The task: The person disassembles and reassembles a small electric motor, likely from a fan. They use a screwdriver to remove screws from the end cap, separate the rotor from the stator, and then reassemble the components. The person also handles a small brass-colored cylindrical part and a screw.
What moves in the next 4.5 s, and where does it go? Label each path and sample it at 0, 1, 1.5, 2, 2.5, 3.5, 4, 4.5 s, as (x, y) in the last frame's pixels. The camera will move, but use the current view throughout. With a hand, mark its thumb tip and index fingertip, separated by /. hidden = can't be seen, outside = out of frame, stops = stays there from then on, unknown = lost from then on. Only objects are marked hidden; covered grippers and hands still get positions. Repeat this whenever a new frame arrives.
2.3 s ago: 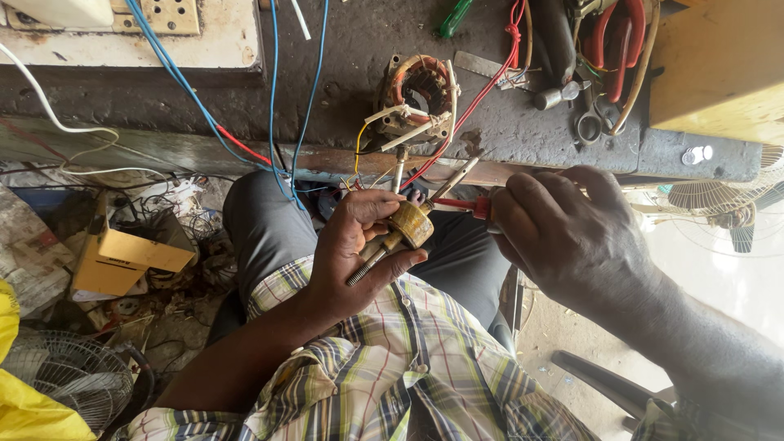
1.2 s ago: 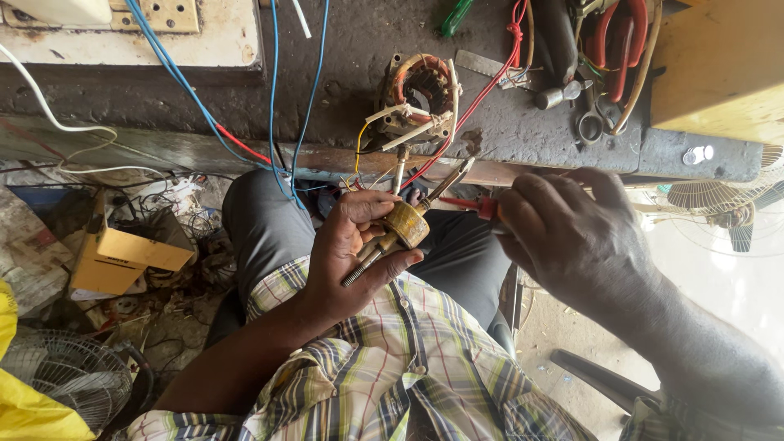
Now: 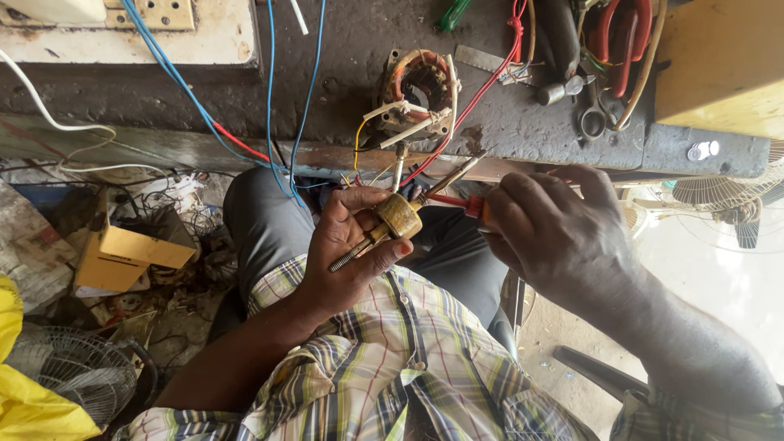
brass-colored rotor with steel shaft: (399, 217) (397, 220) (398, 221) (414, 221) (477, 197) (640, 166) (628, 119) (525, 122)
motor stator with copper windings: (418, 92) (418, 92) (418, 92) (418, 92) (418, 92) (418, 92) (440, 110) (441, 116)
orange oil bottle with red nozzle: (486, 211) (519, 194) (511, 208) (688, 129) (709, 138) stops
left hand: (402, 252)/(383, 203) (400, 254)/(382, 205) (396, 251)/(380, 202) (414, 255)/(398, 204) (478, 237)/(458, 180) (400, 168)/(404, 33) (418, 160)/(424, 42) (406, 173)/(427, 63)
right hand: (483, 233)/(493, 205) (505, 209)/(520, 189) (495, 234)/(515, 183) (691, 134)/(728, 130) (503, 238)/(553, 217) (589, 184)/(692, 147) (623, 160)/(689, 74) (509, 159)/(568, 84)

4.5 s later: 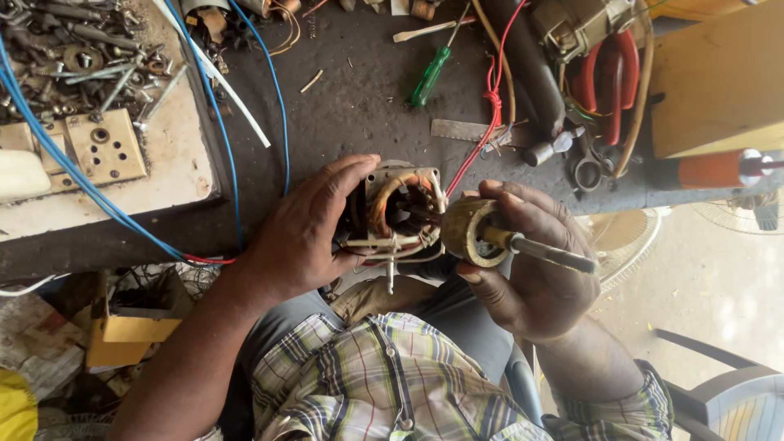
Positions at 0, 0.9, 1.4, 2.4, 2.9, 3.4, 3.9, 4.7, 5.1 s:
brass-colored rotor with steel shaft: (474, 230) (447, 246) (433, 245) (426, 244) (423, 243) (422, 240) (417, 239) (403, 236) (403, 237)
motor stator with copper windings: (394, 208) (394, 229) (382, 232) (382, 234) (386, 228) (384, 232) (382, 232) stops
left hand: (371, 258)/(370, 162) (375, 269)/(369, 182) (375, 273)/(361, 183) (372, 268)/(366, 191) (378, 267)/(365, 192) (377, 263)/(372, 190) (378, 262)/(373, 194) (382, 263)/(361, 198) (382, 272)/(361, 201)
right hand: (464, 267)/(513, 192) (443, 273)/(469, 216) (436, 272)/(444, 222) (422, 275)/(441, 226) (419, 271)/(434, 223) (411, 273)/(444, 223) (408, 270)/(435, 217) (396, 266)/(419, 216) (385, 272)/(424, 220)

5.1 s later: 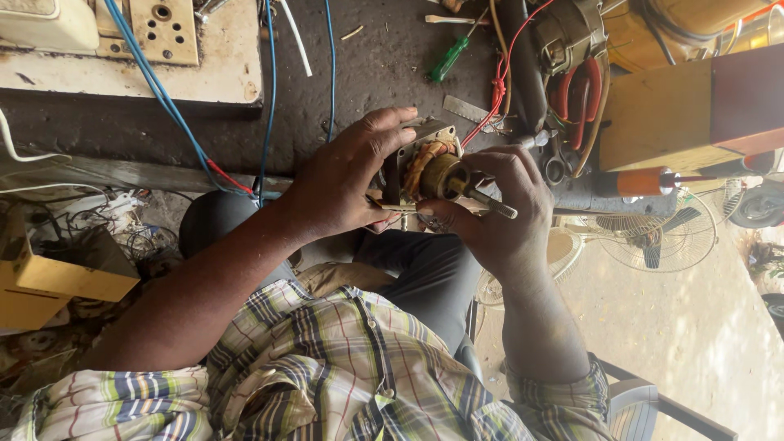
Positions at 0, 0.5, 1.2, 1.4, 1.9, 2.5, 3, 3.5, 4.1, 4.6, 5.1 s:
brass-colored rotor with steel shaft: (443, 178) (444, 178) (461, 187) (449, 183) (435, 174) (442, 175) (433, 196) (413, 205) (427, 218) (431, 222) (432, 215)
motor stator with copper windings: (420, 168) (427, 171) (441, 178) (440, 180) (429, 174) (437, 174) (426, 189) (411, 197) (424, 211) (429, 214) (431, 209)
left hand: (398, 222)/(412, 138) (406, 224)/(413, 133) (425, 225)/(437, 136) (418, 227)/(430, 139) (414, 232)/(410, 134) (424, 237)/(418, 122) (395, 242)/(417, 147) (391, 247)/(405, 156) (400, 255)/(429, 179) (401, 256)/(431, 183) (403, 253)/(429, 174)
right hand: (418, 210)/(467, 163) (443, 206)/(467, 162) (463, 212)/(478, 172) (503, 222)/(530, 167) (505, 221)/(536, 171) (509, 228)/(542, 178) (474, 241)/(496, 195) (450, 250)/(465, 203) (457, 248)/(460, 208) (455, 255)/(461, 214) (457, 255)/(464, 212)

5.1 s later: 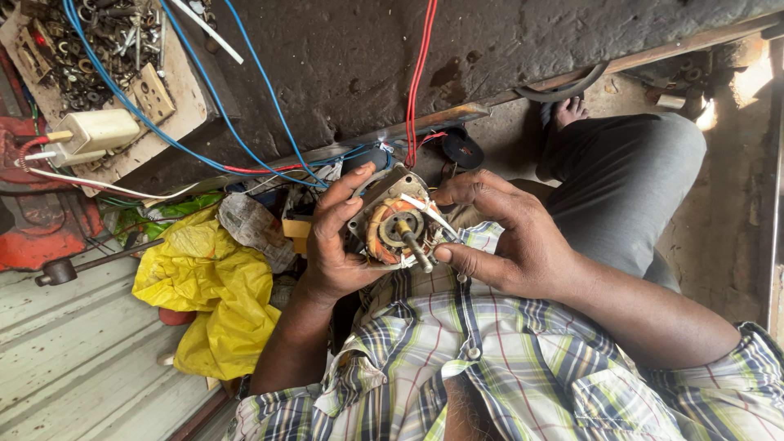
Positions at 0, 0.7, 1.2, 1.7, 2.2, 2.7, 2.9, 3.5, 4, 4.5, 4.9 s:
brass-colored rotor with steel shaft: (401, 225) (408, 222) (408, 223) (410, 221) (404, 217) (358, 106) (337, 107) (284, 60) (268, 77) (284, 124) (296, 122)
motor stator with copper windings: (396, 220) (402, 217) (402, 218) (403, 217) (399, 216) (342, 112) (324, 116) (287, 77) (275, 93) (285, 133) (295, 130)
left hand: (415, 259)/(357, 200) (420, 256)/(365, 194) (418, 257)/(366, 194) (414, 254)/(368, 193) (417, 255)/(364, 187) (347, 170)/(302, 56) (351, 171)/(277, 74) (326, 143)/(253, 46) (297, 154)/(245, 44) (310, 202)/(256, 85) (323, 202)/(261, 89)
right hand: (441, 259)/(438, 206) (447, 252)/(443, 200) (447, 252)/(442, 202) (450, 249)/(444, 198) (435, 248)/(445, 199) (387, 158)/(380, 106) (371, 155)/(370, 101) (230, 131)/outside outside outside outside

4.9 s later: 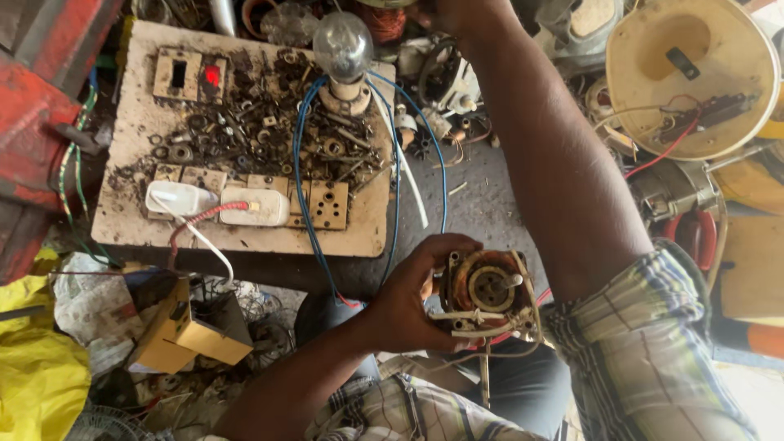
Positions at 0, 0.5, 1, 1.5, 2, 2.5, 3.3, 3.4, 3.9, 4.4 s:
brass-colored rotor with steel shaft: (492, 289) (498, 297) (610, 335) (642, 321) (628, 337) (595, 330) (573, 334) (576, 334) (583, 336) (590, 342)
motor stator with copper windings: (485, 292) (467, 292) (532, 298) (565, 290) (556, 307) (548, 298) (534, 296) stops
round vented motor end cap: hidden hidden (528, 271) (560, 321) (566, 341) hidden hidden hidden hidden hidden
left hand: (471, 348)/(472, 250) (458, 356)/(456, 249) (521, 368)/(509, 252) (554, 349)/(547, 250) (535, 354)/(553, 266) (533, 344)/(529, 255) (527, 350)/(520, 253) stops
right hand: (413, 5)/(411, 8) (581, 50)/(576, 32) (573, 275)/(570, 247) (583, 319)/(605, 273) (566, 337)/(586, 295) (623, 337)/(652, 302) (594, 291)/(597, 281) (609, 290)/(610, 278) (644, 289)/(635, 271) (657, 289)/(641, 275)

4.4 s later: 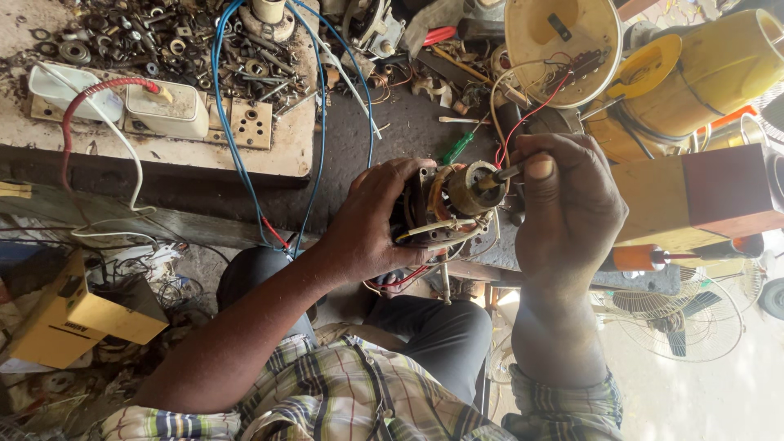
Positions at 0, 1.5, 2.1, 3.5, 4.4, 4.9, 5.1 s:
brass-colored rotor with steel shaft: (475, 187) (542, 160) (459, 155) stops
motor stator with copper windings: (442, 203) (432, 195) (421, 169) (413, 184) (413, 187) (435, 203) (450, 205)
grey metal fan motor: (546, 125) (546, 125) (546, 125) (556, 122) (716, 165) (634, 164) (633, 158)
left hand: (436, 255)/(427, 159) (421, 236)/(416, 146) (424, 215)/(419, 134) (414, 232)/(399, 141) (409, 233)/(401, 143) (428, 253)/(417, 157) (441, 258)/(430, 156)
right hand: (534, 152)/(524, 149) (588, 186)/(576, 174) (446, 199)/(445, 181) (515, 145)/(594, 112) (683, 186)/(729, 167) (618, 164)/(641, 162) (613, 170)/(658, 158)

